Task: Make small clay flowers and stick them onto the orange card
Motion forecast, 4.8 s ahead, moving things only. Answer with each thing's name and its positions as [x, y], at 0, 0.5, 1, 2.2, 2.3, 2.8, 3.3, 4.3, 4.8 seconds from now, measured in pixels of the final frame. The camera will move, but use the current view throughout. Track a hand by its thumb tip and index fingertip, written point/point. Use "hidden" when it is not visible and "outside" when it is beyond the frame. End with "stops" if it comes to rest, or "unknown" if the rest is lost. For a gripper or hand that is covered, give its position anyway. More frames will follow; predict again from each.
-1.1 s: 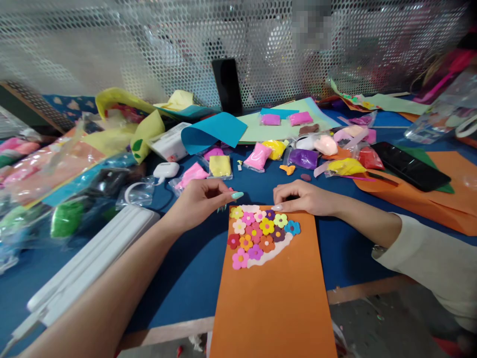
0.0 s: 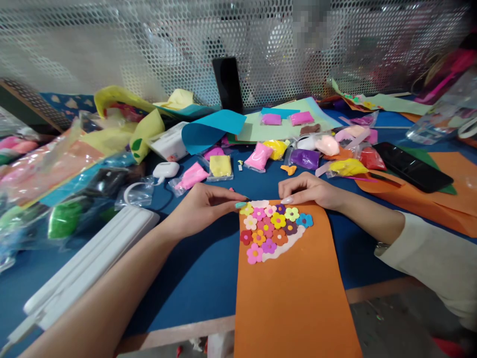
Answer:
orange card with clay flowers: [290, 272] [299, 286] [301, 285] [318, 292] [318, 292] [320, 290] [322, 291] [323, 291] [315, 289]
left hand: [245, 204]/[247, 200] [262, 216]/[264, 217] [263, 213]/[260, 228] [266, 235]/[261, 247] [266, 236]/[261, 248] [266, 227]/[259, 245] [272, 235]/[262, 245] [272, 234]/[264, 245] [275, 228]/[258, 240]
right hand: [283, 202]/[293, 208] [268, 228]/[273, 231] [268, 225]/[275, 231] [271, 250]/[288, 244] [271, 250]/[289, 244] [275, 247]/[285, 245] [273, 251]/[292, 243] stops

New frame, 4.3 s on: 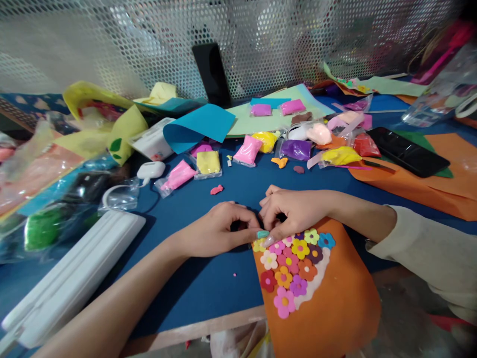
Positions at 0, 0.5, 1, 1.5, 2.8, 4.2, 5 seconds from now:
orange card with clay flowers: [315, 286] [306, 285] [308, 283] [299, 279] [283, 272] [270, 271] [282, 275]
left hand: [262, 231]/[255, 243] [264, 225]/[248, 238] [260, 224]/[249, 238] [253, 211]/[240, 231] [249, 199]/[247, 215] [243, 196]/[243, 210] [246, 199]/[247, 208]
right hand: [262, 248]/[285, 236] [261, 247]/[284, 235] [264, 239]/[276, 238] [262, 227]/[271, 231] [258, 211]/[267, 218] [254, 215]/[264, 217] [255, 218]/[266, 221]

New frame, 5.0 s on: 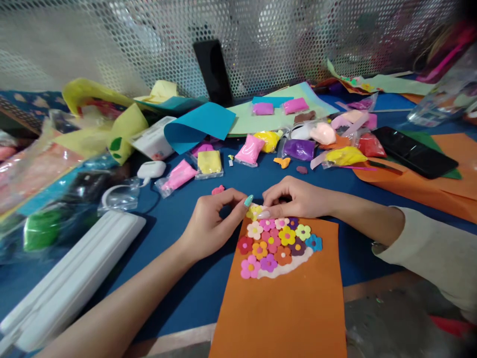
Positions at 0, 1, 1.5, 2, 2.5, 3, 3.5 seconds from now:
orange card with clay flowers: [285, 279] [305, 285] [309, 289] [309, 291] [309, 289] [308, 287] [295, 284]
left hand: [248, 200]/[249, 209] [260, 220]/[257, 232] [262, 230]/[255, 243] [260, 221]/[250, 234] [261, 228]/[255, 239] [255, 224]/[250, 234] [251, 202]/[239, 224]
right hand: [257, 220]/[268, 223] [267, 238]/[280, 239] [266, 245]/[284, 239] [269, 241]/[279, 242] [271, 243]/[278, 244] [267, 239]/[275, 241] [263, 227]/[271, 232]

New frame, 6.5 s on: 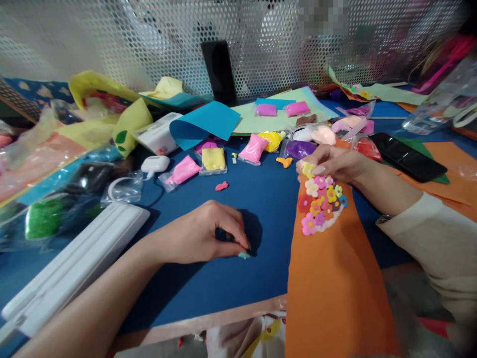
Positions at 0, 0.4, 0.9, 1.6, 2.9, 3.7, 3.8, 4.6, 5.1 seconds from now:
orange card with clay flowers: [334, 252] [327, 249] [323, 249] [322, 250] [309, 267] [301, 278] [301, 279] [296, 272] [258, 247]
left hand: [248, 248]/[255, 254] [240, 235]/[256, 235] [241, 233]/[247, 236] [243, 226]/[239, 230] [249, 211]/[250, 210] [254, 215]/[261, 213] [254, 215]/[261, 213] [238, 203]/[246, 206] [237, 191]/[240, 194]
right hand: [303, 171]/[317, 178] [300, 183]/[311, 187] [295, 184]/[310, 186] [295, 185]/[308, 185] [280, 201]/[277, 205] [275, 216]/[272, 223] [274, 216]/[271, 223] [273, 210]/[271, 216] [274, 175]/[284, 188]

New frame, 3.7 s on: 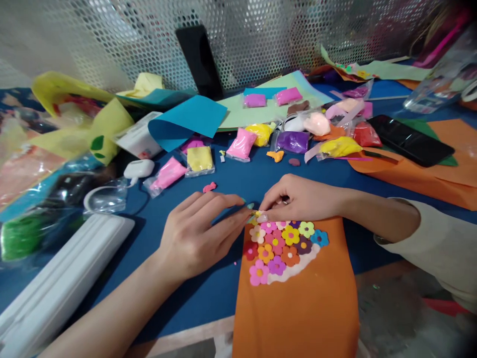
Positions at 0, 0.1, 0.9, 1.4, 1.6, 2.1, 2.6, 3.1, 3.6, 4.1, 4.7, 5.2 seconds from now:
orange card with clay flowers: [296, 282] [296, 283] [290, 275] [247, 253] [247, 254] [247, 254] [249, 255] [274, 270] stops
left hand: [243, 218]/[249, 215] [243, 218]/[249, 215] [221, 207]/[231, 210] [220, 193]/[225, 196] [225, 199]/[227, 202] [232, 204]/[231, 204] [233, 209]/[238, 205] [240, 217]/[251, 204] [238, 214]/[244, 211] [232, 220]/[240, 213] [232, 218]/[243, 204] [233, 219]/[243, 207]
right hand: [265, 217]/[263, 224] [264, 217]/[263, 224] [262, 210]/[262, 217] [263, 172]/[276, 185] [266, 162]/[268, 169] [274, 165]/[259, 166] unknown

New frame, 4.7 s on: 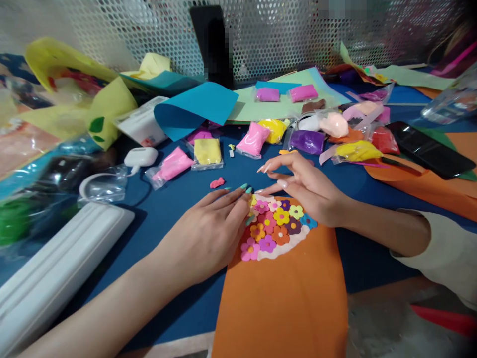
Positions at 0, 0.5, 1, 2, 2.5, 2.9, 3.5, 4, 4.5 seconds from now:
left hand: [243, 219]/[254, 203] [244, 219]/[253, 207] [247, 219]/[254, 216] [245, 203]/[251, 210] [243, 204]/[248, 210] [243, 207]/[250, 209] [243, 208]/[259, 200] [243, 215]/[258, 209] [240, 211]/[258, 205]
right hand: [281, 180]/[267, 174] [276, 178]/[270, 180] [281, 180]/[273, 186] [263, 226]/[251, 180] unknown

